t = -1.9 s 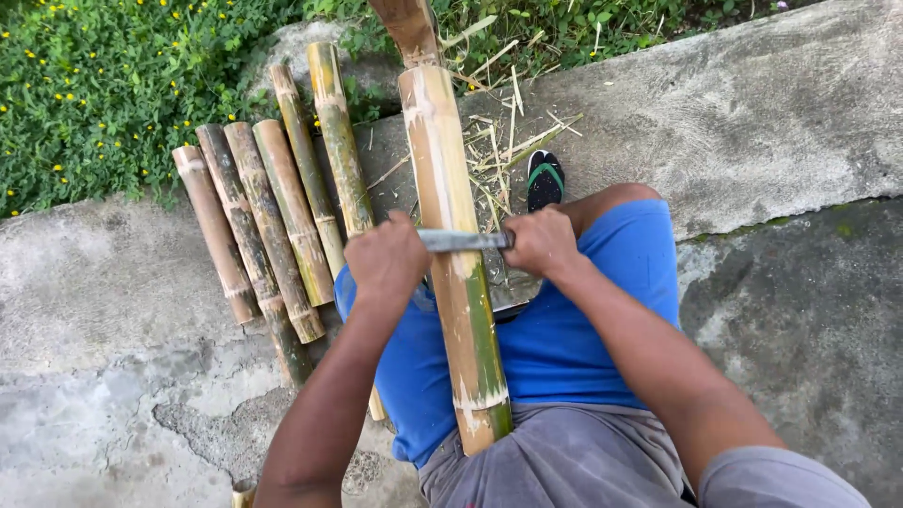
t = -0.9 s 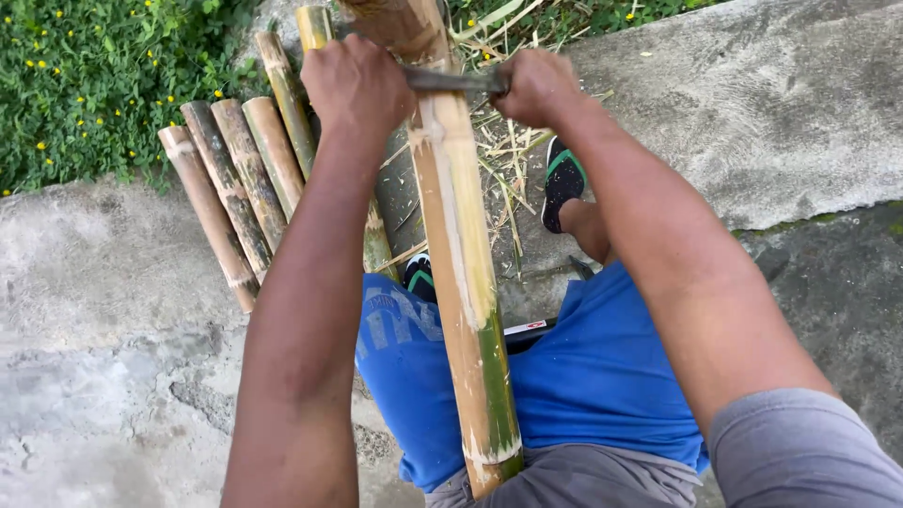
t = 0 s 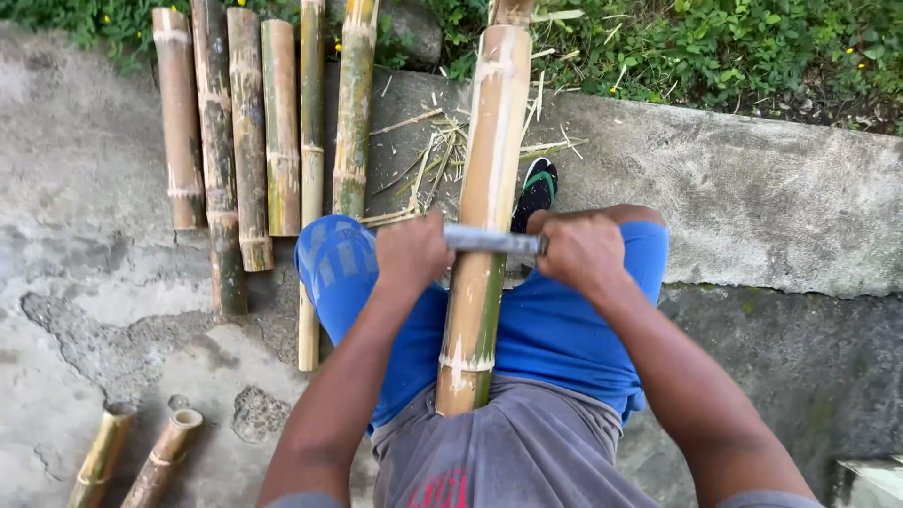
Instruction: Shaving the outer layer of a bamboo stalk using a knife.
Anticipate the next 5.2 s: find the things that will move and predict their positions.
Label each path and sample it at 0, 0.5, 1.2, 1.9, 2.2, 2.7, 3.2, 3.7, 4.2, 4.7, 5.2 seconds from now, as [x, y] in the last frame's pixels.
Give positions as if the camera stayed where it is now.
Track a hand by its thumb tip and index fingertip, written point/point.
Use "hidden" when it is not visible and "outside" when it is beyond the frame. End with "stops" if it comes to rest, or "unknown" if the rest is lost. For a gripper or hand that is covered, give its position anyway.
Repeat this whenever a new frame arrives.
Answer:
long steel knife: [494, 241] [499, 240] [498, 254] [494, 220] [495, 243] [498, 215] [505, 96] [500, 100] [500, 43] [481, 195] [491, 196]
left hand: [444, 243]/[432, 221] [444, 235]/[434, 218] [441, 244]/[432, 221] [443, 227]/[431, 215] [443, 231]/[430, 214] [446, 200]/[434, 193] [453, 98]/[436, 89] [448, 92]/[430, 77] [435, 37]/[422, 53] [425, 180]/[416, 179] [437, 185]/[428, 174]
right hand: [540, 239]/[543, 236] [546, 249]/[557, 247] [544, 259]/[556, 259] [529, 226]/[543, 225] [540, 251]/[553, 248] [522, 216]/[558, 226] [562, 106]/[576, 119] [563, 113]/[569, 110] [566, 54]/[576, 65] [526, 209]/[540, 207] [533, 200]/[547, 210]

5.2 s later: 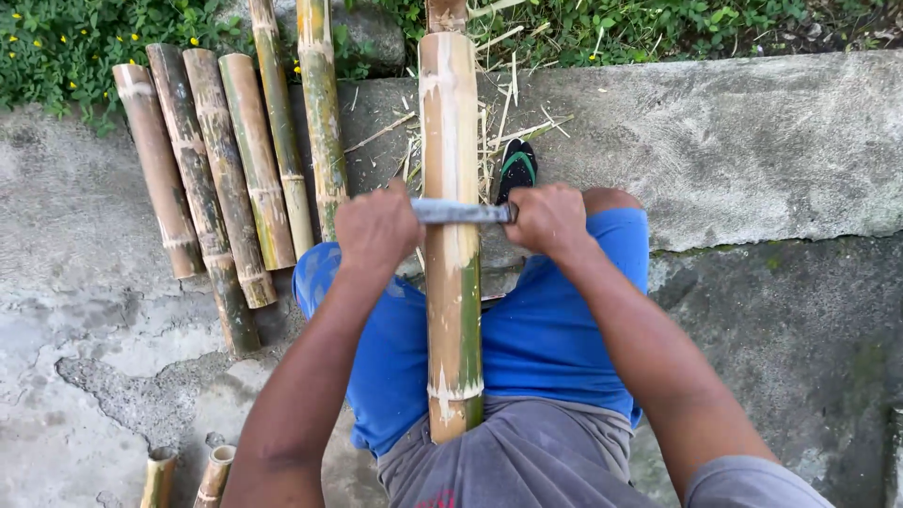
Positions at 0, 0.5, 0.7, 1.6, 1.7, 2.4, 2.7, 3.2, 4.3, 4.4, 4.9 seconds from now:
long steel knife: [463, 213] [461, 67] [457, 49] [476, 221] [469, 211] [471, 237] [473, 242] [512, 211] [501, 194] [460, 237] [469, 240]
thick, partly shaved bamboo stalk: [451, 240] [451, 240] [451, 240] [445, 250] [445, 257] stops
left hand: [405, 212]/[395, 204] [421, 60]/[383, 75] [392, 32]/[382, 52] [474, 335]/[440, 294] [452, 311]/[459, 293] [453, 308]/[475, 295] [453, 312]/[476, 299] [458, 318]/[477, 306] [477, 322]/[470, 305] stops
right hand: [507, 209]/[523, 217] [507, 76]/[520, 87] [500, 68]/[511, 62] [492, 250]/[501, 253] [494, 240]/[501, 243] [495, 247]/[500, 241] [497, 250]/[505, 252] [507, 224]/[511, 226] [512, 228]/[516, 234] [499, 242]/[508, 244] [497, 244]/[502, 244]

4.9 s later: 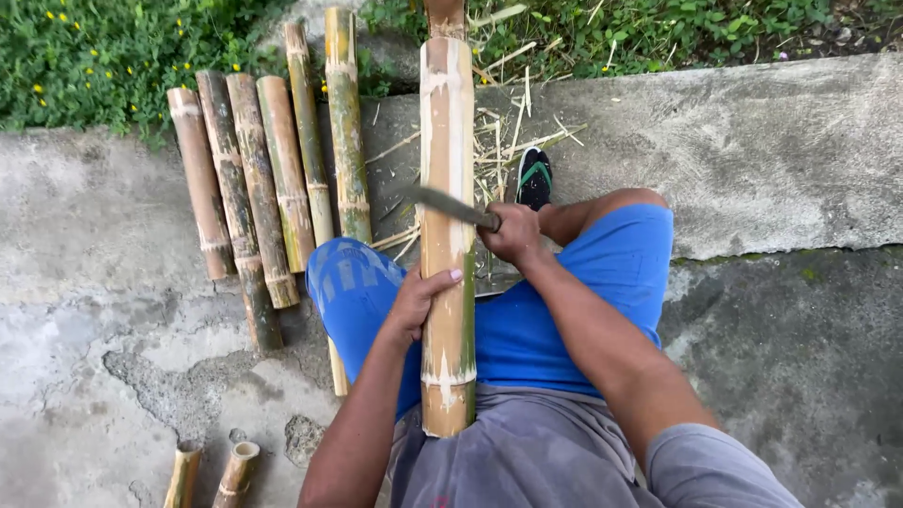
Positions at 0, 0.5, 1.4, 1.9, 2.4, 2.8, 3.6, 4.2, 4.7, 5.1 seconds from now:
long steel knife: [463, 212] [472, 160] [507, 187] [485, 218] [473, 234] [463, 208] [463, 196] [467, 196] [470, 198] [469, 207]
thick, partly shaved bamboo stalk: [447, 240] [449, 239] [448, 248] [439, 210] stops
left hand: [457, 274]/[454, 261] [457, 273]/[458, 262] [463, 272]/[457, 267] [441, 259]/[375, 209] [416, 220]/[410, 216] [415, 203]/[404, 174] [410, 185]/[399, 150] [416, 181]/[404, 168] [417, 180]/[408, 169] [420, 199]/[411, 173]
right hand: [489, 215]/[496, 216] [477, 203]/[484, 210] [488, 199]/[493, 210] [534, 255]/[548, 250] [513, 240]/[529, 240] [506, 213]/[521, 214] [506, 207]/[521, 205] [507, 204]/[522, 199] [512, 206]/[525, 201] [516, 212]/[522, 207]

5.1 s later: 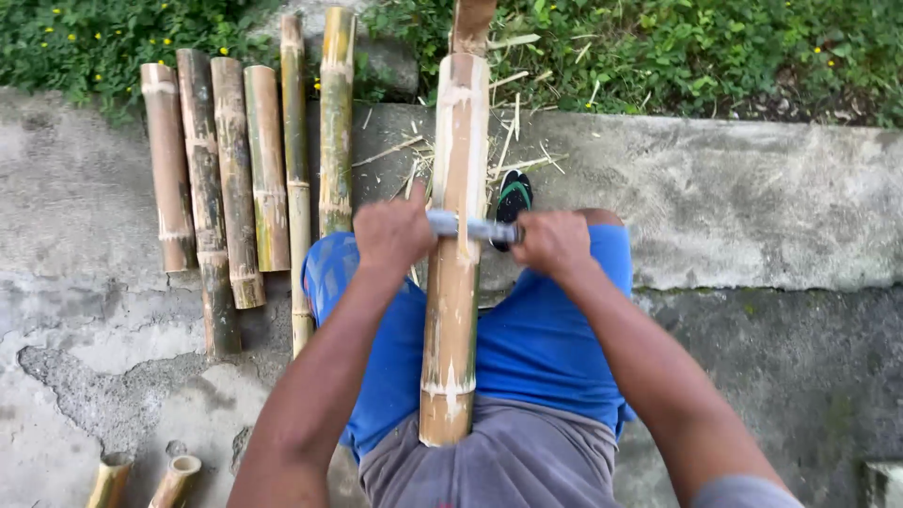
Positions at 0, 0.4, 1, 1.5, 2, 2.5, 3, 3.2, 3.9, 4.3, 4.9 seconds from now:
long steel knife: [474, 227] [475, 227] [477, 175] [481, 112] [480, 122] [488, 80] [479, 149] [484, 125] [487, 115] [491, 90] [487, 186]
left hand: [427, 215]/[420, 188] [425, 204]/[416, 186] [423, 151]/[416, 152] [430, 87]/[411, 94] [433, 95]/[411, 95] [421, 48]/[413, 74] [432, 126]/[415, 130] [429, 91]/[413, 113] [434, 81]/[415, 103] [440, 71]/[418, 82] [439, 156]/[428, 159]
right hand: [518, 237]/[522, 231] [518, 228]/[530, 223] [520, 187]/[531, 184] [522, 125]/[534, 132] [525, 133]/[534, 136] [524, 104]/[535, 113] [521, 161]/[529, 166] [520, 138]/[530, 145] [526, 133]/[532, 139] [523, 120]/[533, 119] [523, 199]/[535, 203]

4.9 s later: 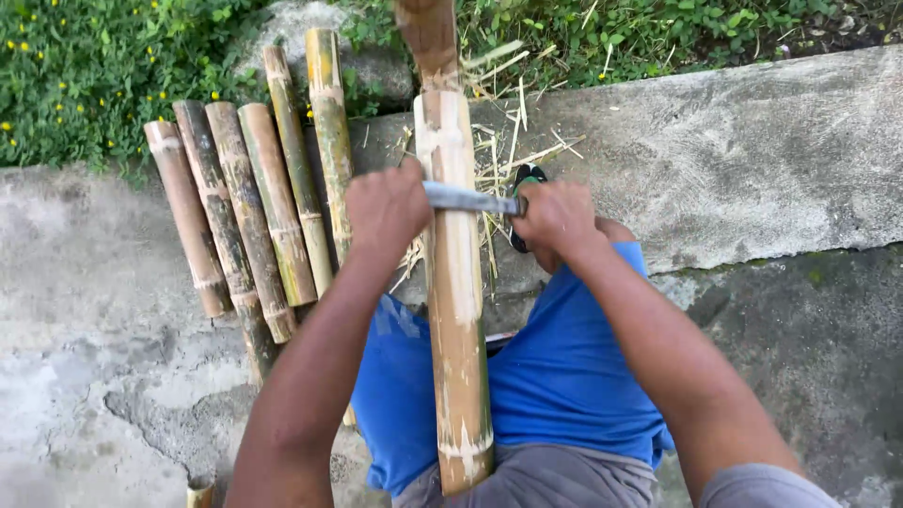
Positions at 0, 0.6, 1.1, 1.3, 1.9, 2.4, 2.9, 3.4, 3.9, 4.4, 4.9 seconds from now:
long steel knife: [473, 200] [482, 299] [478, 233] [475, 195] [471, 214] [468, 226] [467, 253] [462, 198] [461, 154] [457, 139] [462, 152]
left hand: [416, 182]/[407, 186] [420, 285]/[412, 259] [424, 210]/[409, 191] [417, 180]/[406, 181] [421, 190]/[397, 175] [409, 210]/[391, 182] [404, 226]/[394, 200] [420, 177]/[394, 182] [411, 133]/[386, 143] [411, 117]/[381, 137] [427, 158]/[390, 153]
right hand: [515, 206]/[529, 207] [523, 296]/[533, 294] [525, 238]/[536, 240] [522, 208]/[534, 210] [515, 218]/[529, 221] [515, 231]/[527, 227] [508, 251]/[522, 242] [510, 203]/[520, 200] [505, 163]/[517, 159] [507, 148]/[518, 155] [513, 155]/[533, 160]

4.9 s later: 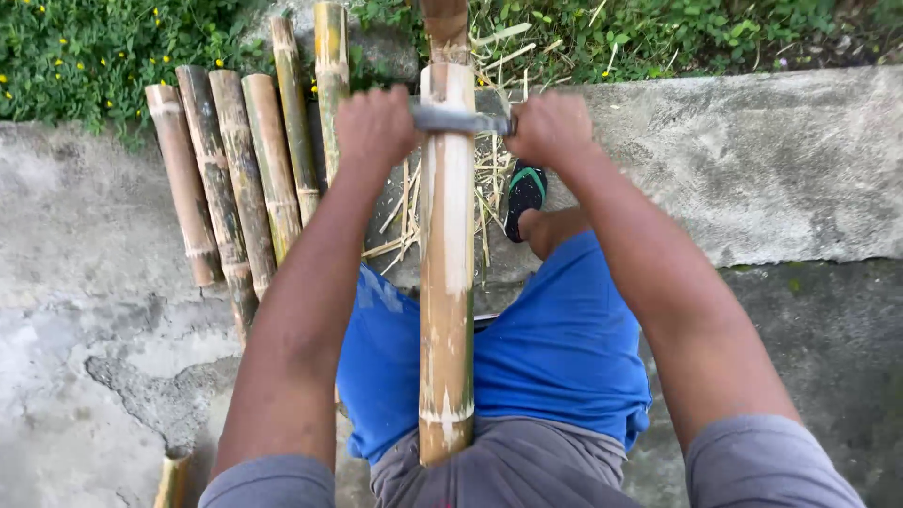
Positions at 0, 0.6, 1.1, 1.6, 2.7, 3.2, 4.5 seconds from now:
long steel knife: [463, 121] [477, 292] [474, 292] [484, 291] [474, 257] [485, 284] [478, 195]
left hand: [429, 123]/[392, 116] [421, 287]/[413, 260] [414, 274]/[405, 238] [430, 288]/[423, 252] [426, 249]/[411, 234] [428, 264]/[421, 234] [428, 195]/[413, 184]
right hand: [512, 129]/[530, 136] [525, 296]/[538, 292] [522, 300]/[523, 285] [531, 292]/[545, 287] [497, 268]/[517, 252] [532, 289]/[548, 278] [530, 209]/[545, 207]

